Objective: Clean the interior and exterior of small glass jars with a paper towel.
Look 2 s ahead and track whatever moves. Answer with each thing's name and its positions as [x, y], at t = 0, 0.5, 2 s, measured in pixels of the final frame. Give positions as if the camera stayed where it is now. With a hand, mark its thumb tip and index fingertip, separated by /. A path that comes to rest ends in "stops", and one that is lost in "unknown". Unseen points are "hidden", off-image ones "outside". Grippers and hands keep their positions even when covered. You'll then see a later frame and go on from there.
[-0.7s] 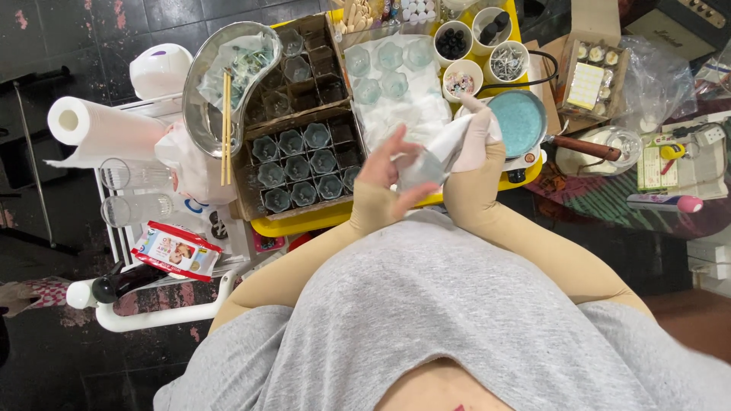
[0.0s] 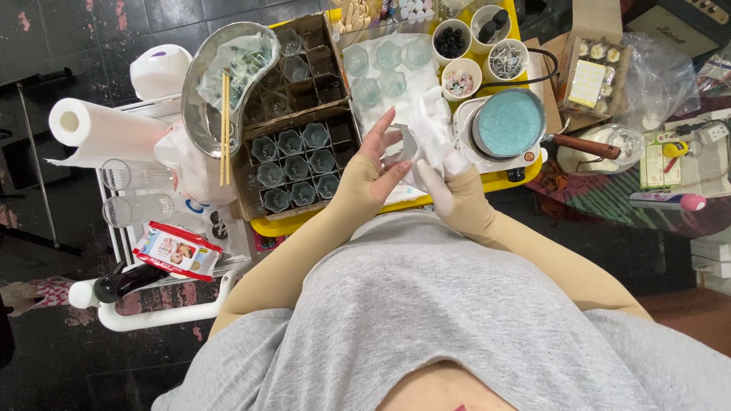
small hexagonal glass jar: [401, 145] [388, 169] [392, 158]
white paper towel sheet: [434, 137] [418, 170] [444, 180]
left hand: [406, 165]/[390, 111] [397, 182]/[406, 150] [404, 176]/[387, 137]
right hand: [423, 169]/[416, 133] [425, 188]/[406, 175] [458, 188]/[440, 185]

